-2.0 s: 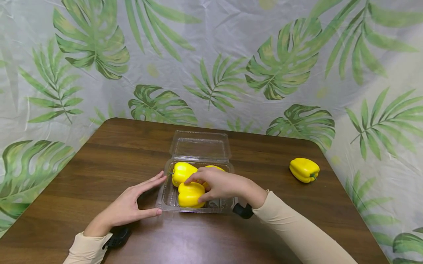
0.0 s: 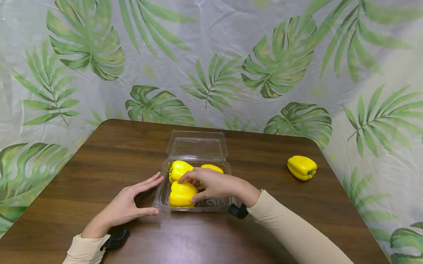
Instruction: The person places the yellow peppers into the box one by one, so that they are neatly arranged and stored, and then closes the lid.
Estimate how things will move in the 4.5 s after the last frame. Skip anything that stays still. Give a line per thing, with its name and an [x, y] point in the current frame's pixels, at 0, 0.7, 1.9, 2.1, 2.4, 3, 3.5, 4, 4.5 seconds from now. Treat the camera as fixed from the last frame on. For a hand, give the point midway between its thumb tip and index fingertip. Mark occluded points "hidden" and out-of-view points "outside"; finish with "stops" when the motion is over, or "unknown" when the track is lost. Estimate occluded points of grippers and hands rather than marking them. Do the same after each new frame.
right hand: [189, 191] [197, 188] [239, 161] [249, 157] [263, 153] [286, 154] [293, 157] [298, 159] [300, 162]

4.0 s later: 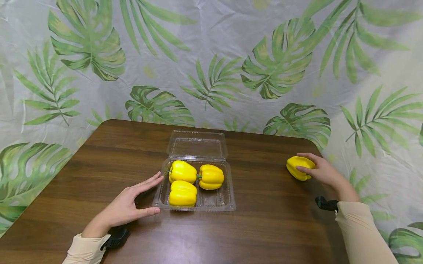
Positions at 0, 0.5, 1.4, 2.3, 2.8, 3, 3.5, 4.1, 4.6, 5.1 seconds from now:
yellow bell pepper: [301, 168] [301, 168] [291, 170] [291, 170] [289, 168] [288, 168] [285, 166] [284, 166] [283, 166] [279, 166]
right hand: [297, 159] [299, 163] [299, 169] [295, 166] [291, 165] [289, 164] [286, 162] [285, 161] [284, 161] [281, 160]

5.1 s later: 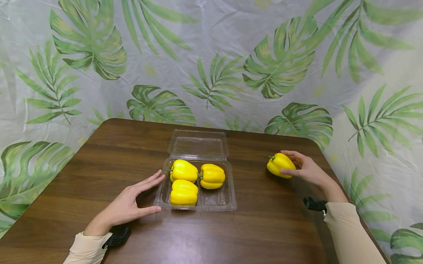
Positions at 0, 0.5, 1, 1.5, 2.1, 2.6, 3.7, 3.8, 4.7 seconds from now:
yellow bell pepper: [281, 166] [275, 166] [269, 168] [263, 169] [257, 170] [250, 171] [235, 177] [233, 177] [225, 182]
right hand: [283, 160] [275, 161] [269, 163] [262, 165] [256, 167] [248, 168] [232, 174] [230, 175] [221, 179]

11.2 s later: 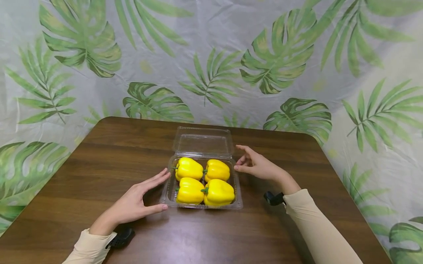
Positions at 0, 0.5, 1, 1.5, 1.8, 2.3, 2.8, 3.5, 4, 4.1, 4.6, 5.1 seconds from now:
clear plastic box with hinged lid: [202, 169] [202, 169] [202, 169] [202, 169] [218, 171] [217, 169] [218, 162] [219, 162] [219, 163] [218, 162] [218, 164] [219, 167]
right hand: [238, 157] [245, 158] [250, 159] [249, 160] [248, 160] [248, 157] [248, 154] [249, 151] [249, 148] [250, 147] stops

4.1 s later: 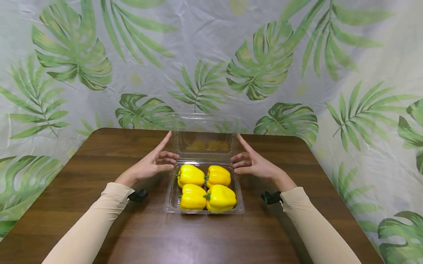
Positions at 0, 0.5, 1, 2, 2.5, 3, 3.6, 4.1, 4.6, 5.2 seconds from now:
clear plastic box with hinged lid: [205, 166] [204, 168] [205, 171] [206, 180] [205, 187] [206, 186] [205, 181] [205, 178] stops
left hand: [176, 149] [173, 148] [174, 148] [169, 156] [169, 163] [171, 170] [174, 175] [175, 177] [177, 181] [178, 180]
right hand: [238, 151] [240, 150] [241, 151] [245, 158] [247, 163] [247, 167] [244, 171] [242, 173] [241, 178] [241, 179]

